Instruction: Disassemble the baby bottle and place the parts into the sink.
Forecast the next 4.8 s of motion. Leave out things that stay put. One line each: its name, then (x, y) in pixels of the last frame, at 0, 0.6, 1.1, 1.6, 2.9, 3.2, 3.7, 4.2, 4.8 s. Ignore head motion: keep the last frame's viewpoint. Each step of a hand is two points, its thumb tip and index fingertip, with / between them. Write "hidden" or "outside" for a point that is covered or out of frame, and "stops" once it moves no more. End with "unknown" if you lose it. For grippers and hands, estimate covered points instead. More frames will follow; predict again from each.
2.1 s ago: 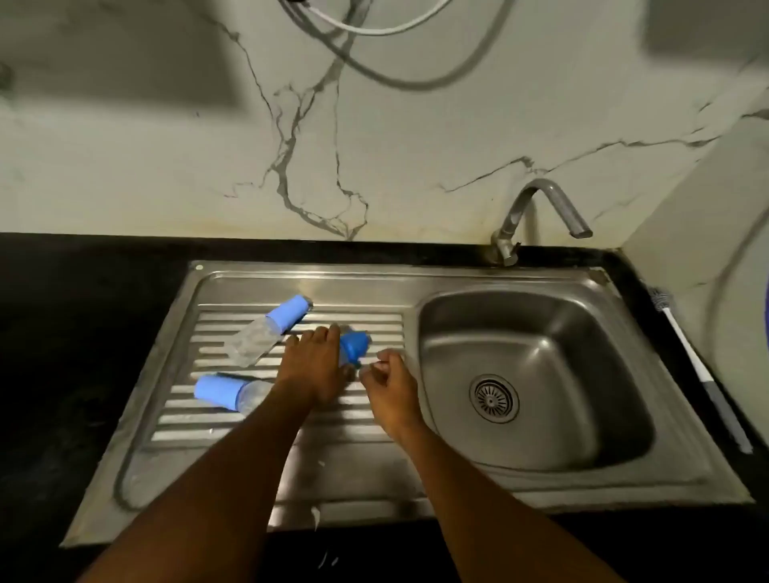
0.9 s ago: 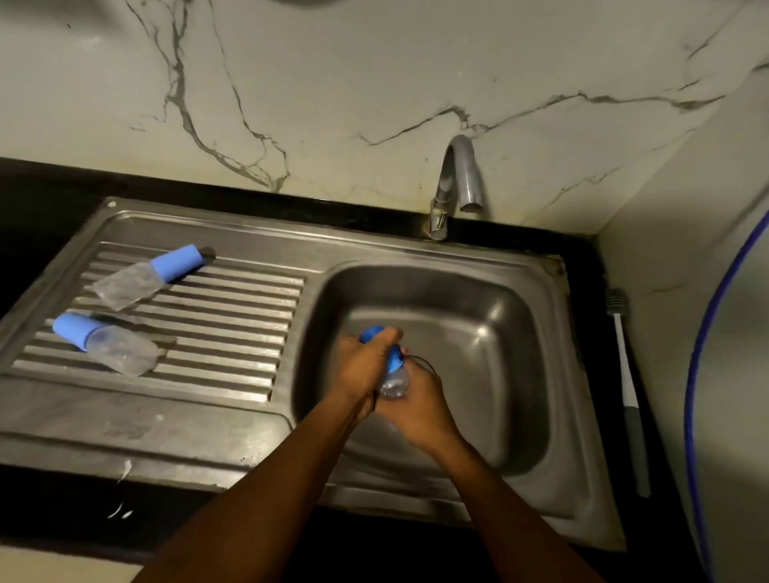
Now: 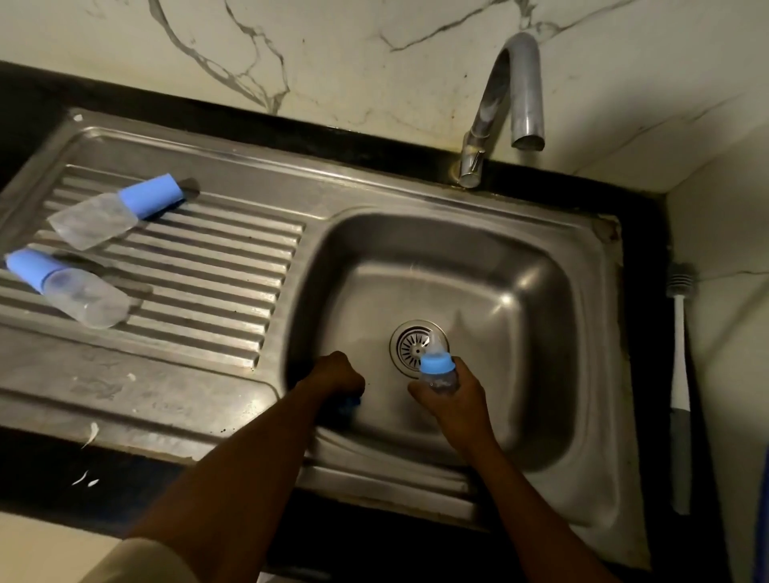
small clear baby bottle body: (441, 382) (423, 402) (419, 387) (422, 393) (379, 401) stops
sky blue screw ring: (437, 363) (421, 360) (423, 349) (409, 338) (341, 349) (368, 349) (384, 348) (383, 344) (381, 336)
clear bottle nipple: (435, 344) (418, 339) (411, 325) (394, 319) (341, 343) hidden hidden hidden (393, 332)
left hand: (358, 397)/(347, 383) (407, 343)/(417, 351) (424, 342)/(431, 334) (425, 334)/(429, 316) (343, 317)/(353, 333) (372, 301)/(378, 334) (378, 327)/(398, 337) (377, 323)/(398, 334) (377, 319)/(388, 325)
right hand: (409, 385)/(428, 363) (394, 391)/(395, 378) (395, 382)/(398, 372) (397, 377)/(393, 371) (388, 399)/(383, 353) (385, 338)/(376, 326) (390, 351)/(390, 343) (391, 342)/(393, 331) (371, 352)/(392, 329)

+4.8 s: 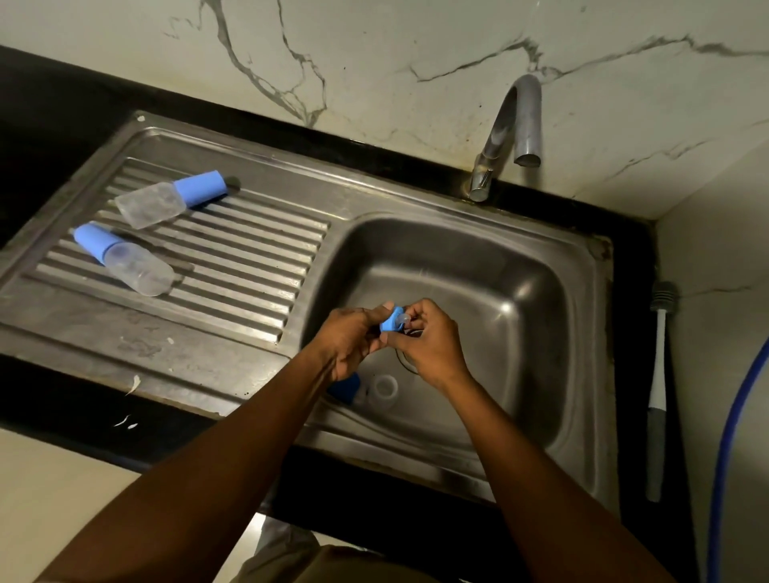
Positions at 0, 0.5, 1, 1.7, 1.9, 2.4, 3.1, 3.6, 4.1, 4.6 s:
sky blue screw ring: (393, 321) (393, 339) (392, 360) (377, 366) stops
clear bottle nipple: (402, 321) (374, 337) hidden hidden hidden hidden hidden hidden (370, 342) hidden
slim clear baby bottle body: (139, 269) (139, 269) (139, 269) (139, 269) (139, 269) (143, 262) (256, 308) (415, 333) (437, 338) (439, 330)
periwinkle bottle cap: (90, 237) (90, 237) (90, 237) (90, 237) (90, 237) (147, 241) (236, 248) (401, 263) (394, 270) (390, 273)
periwinkle screw ring: (107, 249) (107, 249) (107, 249) (107, 249) (107, 249) (162, 258) (245, 273) (418, 284) (434, 308) (437, 299)
left hand: (390, 307)/(399, 314) (372, 327)/(367, 333) (353, 343)/(342, 333) (353, 330)/(352, 327) (333, 268)/(327, 271) (94, 226)/(93, 220) (221, 228)/(247, 245) (410, 257)/(423, 280) (405, 282)/(399, 274) (391, 296)/(370, 273)
right hand: (382, 337)/(402, 319) (389, 358)/(396, 333) (391, 369)/(386, 346) (403, 334)/(388, 323) (370, 286)/(355, 281) (124, 274)/(137, 228) (223, 288)/(242, 287) (410, 289)/(403, 310) (429, 306)/(427, 318) (427, 305)/(427, 309)

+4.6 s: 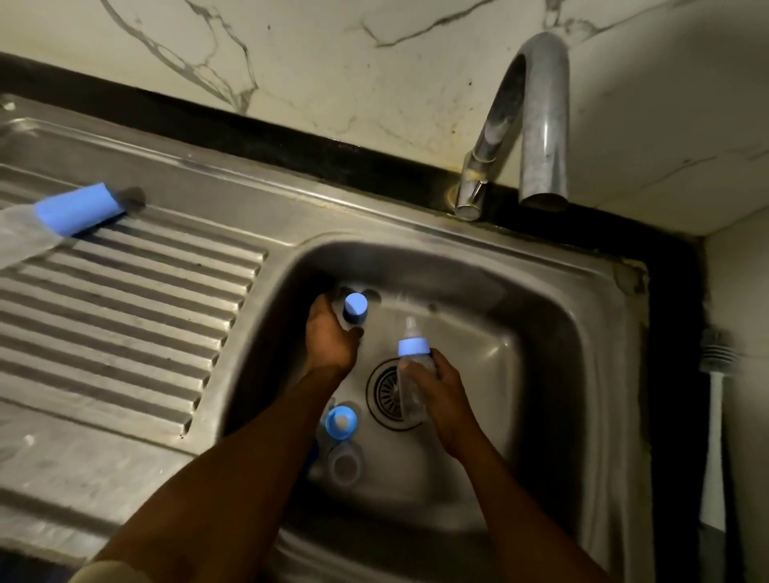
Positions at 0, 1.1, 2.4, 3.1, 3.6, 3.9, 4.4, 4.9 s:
slim clear baby bottle body: (416, 388) (391, 369) (400, 312) stops
periwinkle screw ring: (413, 347) (387, 334) (345, 345) (378, 370) (385, 384) (385, 384) (394, 376) (384, 353)
clear bottle nipple: (411, 327) (376, 309) (345, 330) (363, 352) (377, 369) (386, 380) (394, 373) (371, 373)
left hand: (360, 332)/(334, 301) (398, 327)/(395, 326) (362, 352)/(350, 340) (369, 361)/(381, 363) (378, 362)/(388, 376) (379, 363)/(393, 376) (388, 357)/(401, 366) (368, 379)/(371, 372)
right hand: (398, 361)/(401, 357) (362, 371)/(369, 368) (381, 330)/(405, 297) (383, 377)/(385, 355) (392, 371)/(385, 375) (392, 366)/(379, 378) (404, 366)/(408, 354) (380, 357)/(385, 353)

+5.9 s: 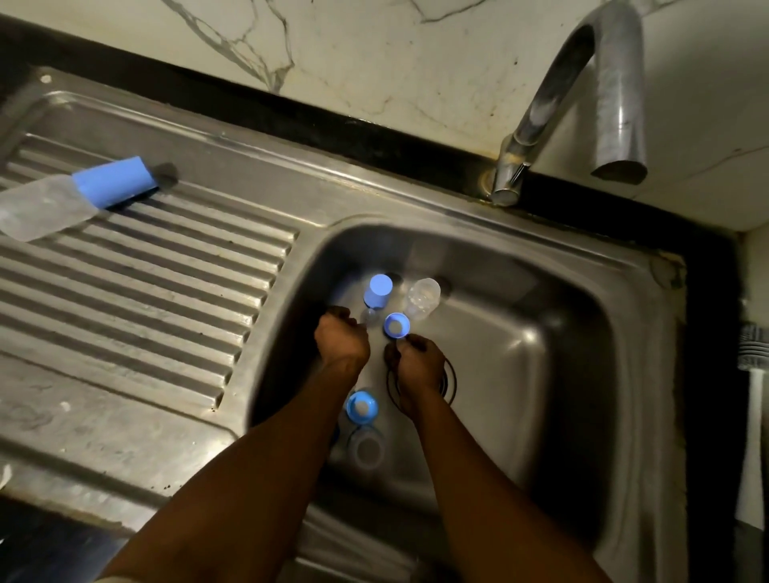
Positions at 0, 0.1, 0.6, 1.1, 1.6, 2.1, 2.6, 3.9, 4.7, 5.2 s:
wide clear baby bottle body: (43, 207) (43, 207) (43, 207) (15, 202) (137, 216) (327, 385) (441, 444) (494, 518) (491, 446) (499, 454)
periwinkle bottle cap: (123, 179) (123, 179) (123, 179) (130, 174) (185, 163) (397, 294) (518, 365) stops
periwinkle screw ring: (87, 189) (87, 189) (87, 189) (102, 181) (162, 189) (369, 325) (454, 391) (487, 436) (500, 410) (497, 413)
clear bottle nipple: hidden hidden hidden hidden hidden hidden (466, 368) (487, 402) (505, 386) (500, 386)
left hand: (358, 328)/(350, 320) (348, 331)/(347, 321) (265, 259)/(272, 255) (92, 218)/(71, 171) (143, 237)/(139, 210) (374, 363)/(378, 353) (480, 429)/(470, 417) (510, 426)/(534, 445) (501, 424)/(517, 420) (527, 420)/(540, 407)
right hand: (396, 346)/(399, 340) (402, 350)/(403, 344) (285, 262)/(290, 253) (106, 242)/(108, 222) (135, 188)/(147, 204) (376, 261)/(364, 287) (505, 377)/(512, 371) (480, 478)/(444, 470) (450, 447)/(483, 432) (460, 452)/(488, 429)

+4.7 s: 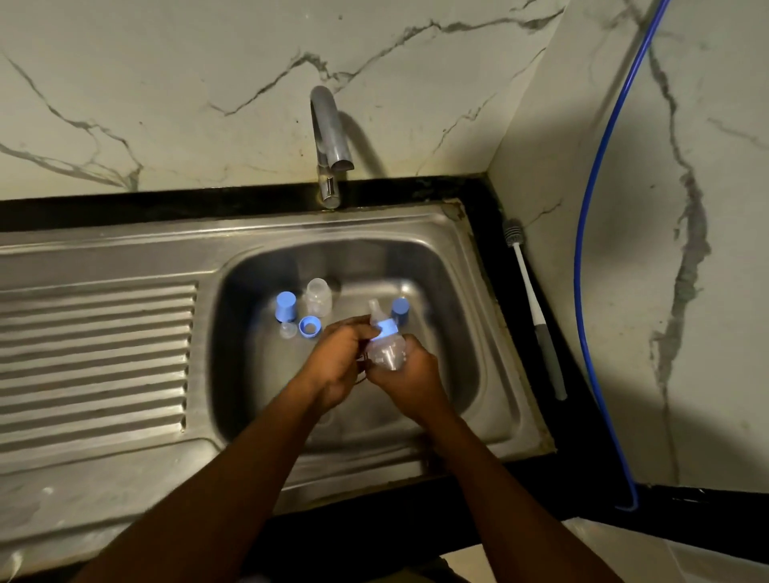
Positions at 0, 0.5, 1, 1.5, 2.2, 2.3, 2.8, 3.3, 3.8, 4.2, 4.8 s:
wide clear baby bottle body: (386, 352) (394, 355) (389, 349) (402, 343) (414, 334) stops
periwinkle screw ring: (383, 329) (384, 332) (385, 331) (387, 329) (377, 344) (381, 345) (384, 370) (387, 369) (399, 358) (412, 352) (413, 346)
clear bottle nipple: (376, 311) (374, 313) (350, 330) (375, 325) (364, 340) (369, 338) (397, 353) (392, 379) (409, 363) hidden hidden
left hand: (380, 332)/(387, 325) (391, 321)/(398, 312) (380, 313)/(367, 334) (396, 339)/(389, 322) (375, 341)/(377, 340) (376, 339)/(383, 338) (380, 355)/(391, 357) (394, 365)/(398, 354) (404, 356)/(408, 341) (419, 356)/(420, 337) (420, 350)/(421, 337)
right hand: (362, 367)/(382, 350) (371, 368)/(385, 348) (384, 368)/(387, 338) (386, 358)/(393, 338) (403, 360)/(431, 330) (410, 357)/(424, 344) (390, 358)/(389, 359) (391, 378)/(389, 380) (411, 364)/(405, 359) (414, 357)/(422, 357) (424, 359)/(420, 352)

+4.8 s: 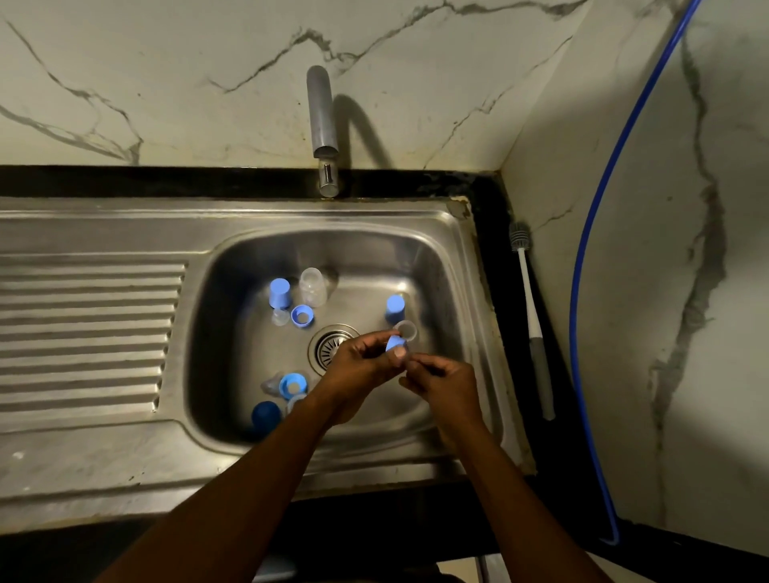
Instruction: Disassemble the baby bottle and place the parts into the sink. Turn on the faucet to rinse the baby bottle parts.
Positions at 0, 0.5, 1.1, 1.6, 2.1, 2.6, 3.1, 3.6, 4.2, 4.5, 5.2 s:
periwinkle screw ring: (396, 347) (409, 351) (411, 359) (411, 355) (412, 354) (406, 358) stops
clear bottle nipple: hidden hidden (374, 349) (381, 326) (384, 340) stops
left hand: (403, 353)/(407, 339) (400, 349)/(410, 348) (371, 345)/(374, 347) (375, 323)/(381, 324) (372, 348)/(375, 346) (368, 347)/(371, 345) (279, 317)/(282, 319) (281, 317)/(288, 309) (357, 267)/(355, 259) (341, 175)/(325, 185) (326, 173)/(318, 179)
right hand: (406, 362)/(404, 354) (388, 368)/(406, 354) (417, 368)/(426, 356) (407, 376)/(424, 360) (405, 379)/(424, 357) (402, 379)/(407, 367) (335, 322)/(341, 312) (313, 296)/(320, 278) (427, 254)/(439, 249) (442, 262)/(454, 257) (433, 282)/(440, 282)

